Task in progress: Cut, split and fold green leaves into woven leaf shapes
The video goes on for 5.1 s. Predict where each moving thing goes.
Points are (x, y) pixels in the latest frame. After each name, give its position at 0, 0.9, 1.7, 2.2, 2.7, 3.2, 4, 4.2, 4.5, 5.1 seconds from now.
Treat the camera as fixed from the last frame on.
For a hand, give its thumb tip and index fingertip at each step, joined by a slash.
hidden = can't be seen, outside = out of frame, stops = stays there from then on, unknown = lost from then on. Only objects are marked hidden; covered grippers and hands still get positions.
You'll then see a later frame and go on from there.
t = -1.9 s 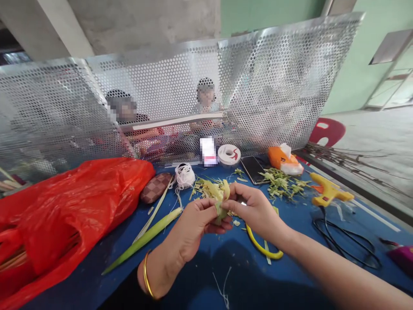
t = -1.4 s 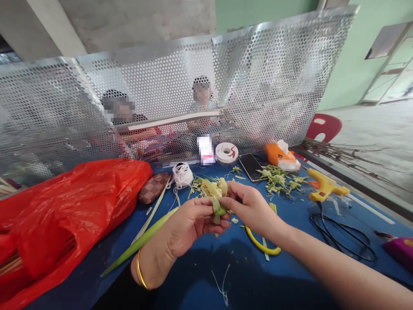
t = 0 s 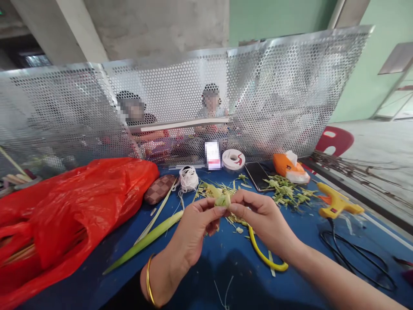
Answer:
green woven leaf piece: (223, 202) (225, 204) (227, 209) (223, 204) (223, 205) (221, 203) (227, 211) stops
left hand: (229, 207)/(225, 208) (230, 210)/(228, 209) (235, 216)/(233, 210) (230, 211)/(230, 207) (228, 211)/(229, 210) (226, 212)/(226, 212) (233, 221)/(232, 217) (225, 200)/(232, 218) (226, 201)/(230, 215) (228, 205)/(230, 218)
right hand: (229, 205)/(230, 213) (232, 208)/(240, 218) (235, 208)/(238, 219) (227, 209)/(232, 206) (228, 206)/(235, 215) (228, 207)/(230, 210) (222, 210)/(227, 207) (224, 207)/(230, 207) (224, 207)/(229, 208) (232, 195)/(233, 201)

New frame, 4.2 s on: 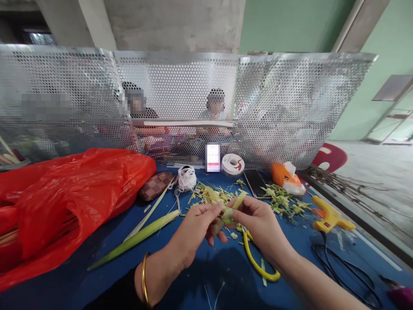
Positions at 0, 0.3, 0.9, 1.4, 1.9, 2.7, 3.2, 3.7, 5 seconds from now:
green woven leaf piece: (227, 213) (226, 213) (227, 212) (215, 203) (211, 210) (217, 215) (227, 211) (225, 212) (221, 205)
left hand: (226, 204)/(231, 222) (226, 205)/(228, 220) (228, 209)/(229, 222) (216, 197)/(214, 211) (215, 196)/(210, 210) (217, 201)/(218, 211) (234, 209)/(236, 218) (233, 214)/(231, 220) (228, 208)/(229, 204)
right hand: (225, 210)/(229, 211) (224, 210)/(228, 212) (233, 199)/(233, 205) (211, 223)/(211, 229) (214, 238)/(228, 250) (215, 226)/(223, 242) (231, 203)/(236, 214) (234, 197)/(234, 208) (221, 215)/(222, 233)

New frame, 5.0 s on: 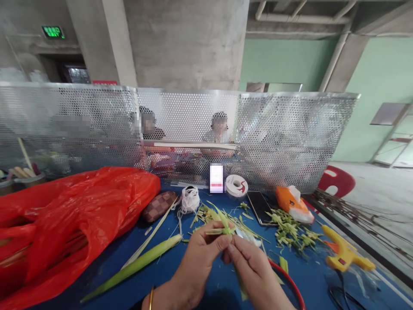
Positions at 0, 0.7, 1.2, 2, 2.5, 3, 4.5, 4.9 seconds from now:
green woven leaf piece: (226, 231) (228, 233) (228, 236) (230, 239) (223, 225) (227, 228) (227, 229) (225, 234)
left hand: (235, 234)/(235, 230) (234, 234)/(237, 234) (236, 240)/(234, 239) (238, 239)/(238, 247) (225, 227)/(223, 219) (233, 234)/(228, 223) (231, 231)/(229, 223) (231, 236)/(226, 230)
right hand: (227, 242)/(228, 263) (236, 225)/(234, 235) (240, 223)/(239, 226) (242, 222)/(238, 225) (222, 245)/(217, 239) (223, 241)/(219, 244) (227, 244)/(224, 260) (221, 261)/(221, 279)

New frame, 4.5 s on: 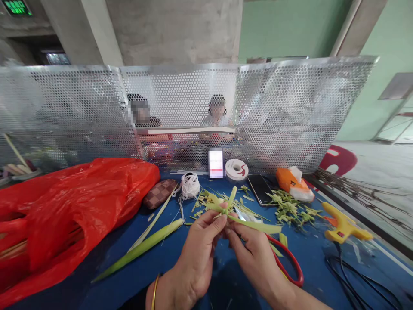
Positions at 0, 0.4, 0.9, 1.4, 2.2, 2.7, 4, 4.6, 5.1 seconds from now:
green woven leaf piece: (226, 213) (224, 218) (223, 213) (227, 221) (242, 246) (223, 218) (231, 224) (235, 231) (236, 242)
left hand: (229, 215)/(227, 207) (229, 219)/(225, 214) (225, 208)/(226, 210) (232, 221)/(230, 216) (260, 256)/(257, 271) (226, 209)/(230, 213) (234, 217)/(239, 230) (244, 232)/(243, 237) (251, 242)/(245, 256)
right hand: (227, 227)/(224, 242) (220, 243)/(221, 260) (239, 217)/(239, 226) (237, 229)/(236, 237) (235, 221)/(242, 231) (237, 221)/(245, 233) (233, 213)/(239, 223) (233, 214)/(240, 225) (232, 227)/(233, 235)

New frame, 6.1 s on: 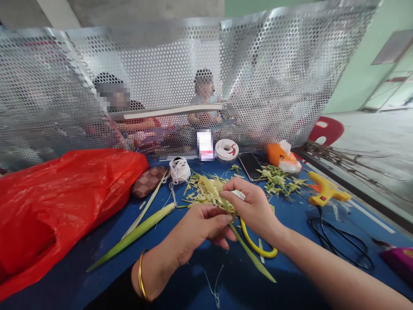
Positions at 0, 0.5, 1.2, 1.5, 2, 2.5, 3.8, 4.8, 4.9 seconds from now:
green woven leaf piece: (228, 218) (225, 213) (214, 203) (216, 205) (223, 213) (213, 196) (207, 199) (211, 196) (211, 197)
left hand: (235, 217)/(236, 225) (229, 207)/(231, 214) (218, 199)/(215, 201) (218, 197)/(223, 210) (232, 215)/(233, 224) (217, 196)/(222, 194) (216, 202)/(217, 203) (212, 192)/(217, 202) (211, 191)/(218, 202)
right hand: (224, 191)/(226, 198) (229, 185)/(225, 187) (219, 215)/(230, 230) (220, 193)/(223, 205) (219, 198)/(227, 208) (224, 186)/(223, 190) (207, 217)/(210, 238) unknown

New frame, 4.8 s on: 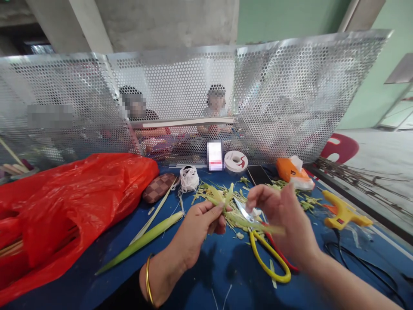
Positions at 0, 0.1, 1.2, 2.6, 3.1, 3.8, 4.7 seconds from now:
green woven leaf piece: (225, 208) (224, 209) (237, 231) (216, 202) (224, 212) (228, 214) (224, 212)
left hand: (226, 204)/(230, 214) (225, 203)/(231, 214) (248, 240)/(240, 255) (216, 198)/(222, 198) (224, 204)/(226, 214) (234, 213)/(226, 216) (229, 205)/(227, 214)

